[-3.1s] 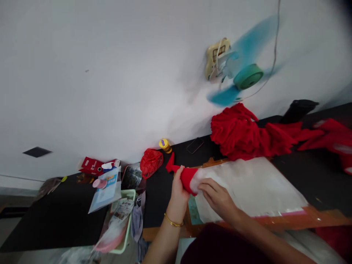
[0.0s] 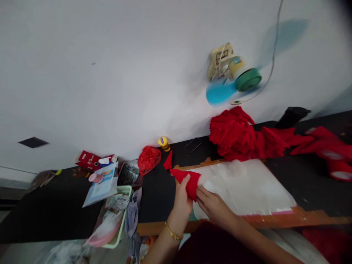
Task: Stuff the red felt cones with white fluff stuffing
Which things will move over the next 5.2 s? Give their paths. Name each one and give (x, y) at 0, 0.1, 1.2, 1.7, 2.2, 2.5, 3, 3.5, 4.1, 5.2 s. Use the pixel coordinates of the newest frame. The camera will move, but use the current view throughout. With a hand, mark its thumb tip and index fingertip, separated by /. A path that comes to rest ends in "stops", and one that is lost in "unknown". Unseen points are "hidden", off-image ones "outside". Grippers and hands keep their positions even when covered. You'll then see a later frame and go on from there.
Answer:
red felt cone: (189, 181) (188, 181) (200, 183) (196, 184) (194, 182) (193, 182) (190, 178) (189, 177) (192, 176) (197, 182)
white fluff stuffing: (201, 180) (201, 180) hidden hidden hidden (207, 188) (203, 184) hidden hidden hidden
left hand: (190, 175)/(189, 175) (189, 174)/(188, 173) (201, 182)/(197, 172) (196, 173)/(189, 166) (185, 168)/(189, 166) (183, 165)/(187, 166) (181, 164)/(186, 164) (181, 166)/(186, 166) (187, 167)/(190, 166) (199, 182)/(196, 190)
right hand: (201, 198)/(191, 194) (205, 199)/(194, 191) (199, 191)/(193, 178) (191, 190)/(185, 176) (195, 194)/(186, 183) (196, 195)/(187, 189) (195, 193)/(188, 191) (196, 186)/(191, 183) (196, 183)/(193, 174) (206, 182)/(203, 182)

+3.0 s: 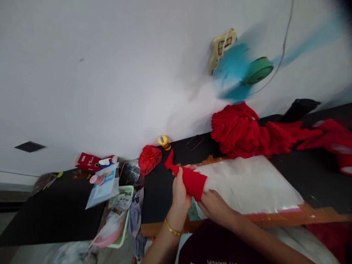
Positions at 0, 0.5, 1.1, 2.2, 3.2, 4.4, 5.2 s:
red felt cone: (192, 181) (191, 180) (195, 179) (200, 185) (189, 177) (197, 187) (194, 189)
white fluff stuffing: (206, 186) hidden hidden hidden (199, 174) hidden hidden
left hand: (182, 167)/(187, 166) (182, 168)/(188, 169) (189, 170)/(192, 168) (201, 185)/(199, 193) (183, 168)/(187, 169) (187, 177)/(185, 167) (177, 179)/(185, 175)
right hand: (198, 197)/(191, 194) (199, 190)/(193, 186) (199, 187)/(195, 177) (209, 185)/(206, 185) (202, 189)/(195, 183) unknown

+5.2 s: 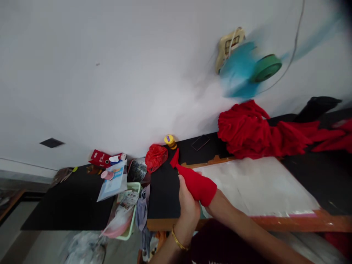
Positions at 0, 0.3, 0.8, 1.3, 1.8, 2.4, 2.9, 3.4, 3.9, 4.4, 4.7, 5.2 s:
red felt cone: (199, 185) (196, 181) (200, 183) (200, 182) (193, 175) (198, 179) (195, 178) (202, 177) (202, 176) (205, 180) (207, 180) (204, 180)
white fluff stuffing: hidden (212, 183) (210, 181) (209, 180) (207, 179) (212, 183) (200, 181) (205, 178) (208, 185) (210, 192) (212, 197) (211, 196)
left hand: (182, 175)/(190, 172) (185, 168)/(186, 168) (188, 166)/(187, 164) (186, 165)/(192, 166) (183, 166)/(186, 163) (187, 169)/(193, 167) (193, 173)/(197, 174) (195, 174)/(196, 172) (201, 181)/(197, 175) (205, 185)/(202, 180) (205, 187)/(205, 180) (202, 185)/(198, 178)

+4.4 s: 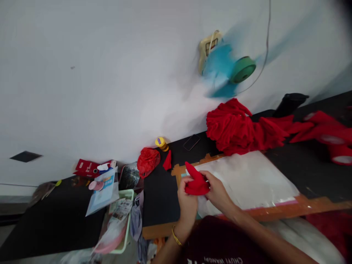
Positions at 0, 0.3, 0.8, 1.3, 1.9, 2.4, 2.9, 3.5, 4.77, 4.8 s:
red felt cone: (196, 182) (198, 182) (195, 181) (196, 181) (193, 179) (195, 178) (191, 176) (194, 175) (198, 175) (198, 175)
white fluff stuffing: (202, 194) (204, 198) (203, 197) (202, 196) (198, 192) (201, 193) (196, 189) (196, 183) (199, 181) (199, 181)
left hand: (197, 187)/(193, 182) (196, 189)/(196, 182) (193, 187)/(189, 180) (194, 188)/(190, 176) (190, 183)/(187, 174) (195, 187)/(193, 182) (190, 185)/(186, 177) (187, 183)/(189, 185) (200, 188)/(191, 177) (200, 188)/(191, 176)
right hand: (202, 188)/(196, 176) (206, 186)/(200, 182) (204, 189)/(196, 174) (206, 186)/(199, 176) (203, 184)/(196, 174) (203, 185)/(199, 184) (198, 186)/(195, 177) (201, 183)/(200, 188) (202, 179)/(202, 184) (202, 179)/(201, 184)

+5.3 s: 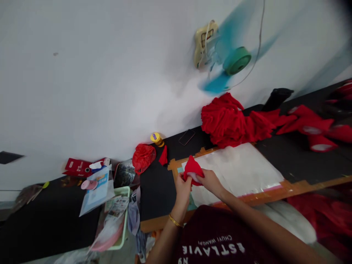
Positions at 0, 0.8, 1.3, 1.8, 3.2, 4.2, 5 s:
red felt cone: (192, 169) (192, 172) (196, 176) (199, 182) (197, 180) (199, 177) (197, 173)
white fluff stuffing: (193, 177) (195, 180) (198, 184) (201, 187) (198, 183) (199, 179) (198, 174)
left hand: (190, 176)/(187, 174) (188, 177)/(189, 176) (191, 180)/(193, 180) (193, 181)/(194, 177) (189, 178)/(189, 170) (191, 178)/(192, 174) (191, 169)/(194, 166)
right hand: (194, 174)/(196, 178) (198, 176)/(197, 171) (202, 174)/(196, 171) (203, 177)/(193, 176) (199, 177)/(197, 169) (203, 170)/(196, 167) (201, 169)/(199, 166)

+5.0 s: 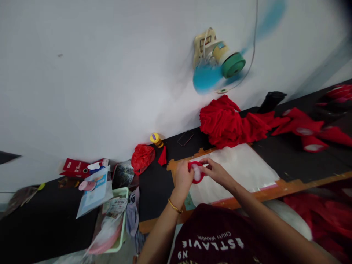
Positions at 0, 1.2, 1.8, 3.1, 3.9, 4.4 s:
red felt cone: (196, 172) (198, 174) (201, 176) (201, 175) (203, 174) (198, 175)
white fluff stuffing: (196, 172) (198, 175) (201, 177) (201, 176) (203, 174) (198, 176)
left hand: (190, 168)/(193, 165) (190, 170)/(193, 165) (191, 172)/(195, 168) (192, 172)/(196, 167) (197, 176)/(197, 169) (194, 172)/(196, 169)
right hand: (199, 168)/(198, 165) (200, 169)/(196, 165) (206, 170)/(201, 170) (205, 170)/(200, 170) (208, 173)/(208, 172) (205, 175)/(203, 169)

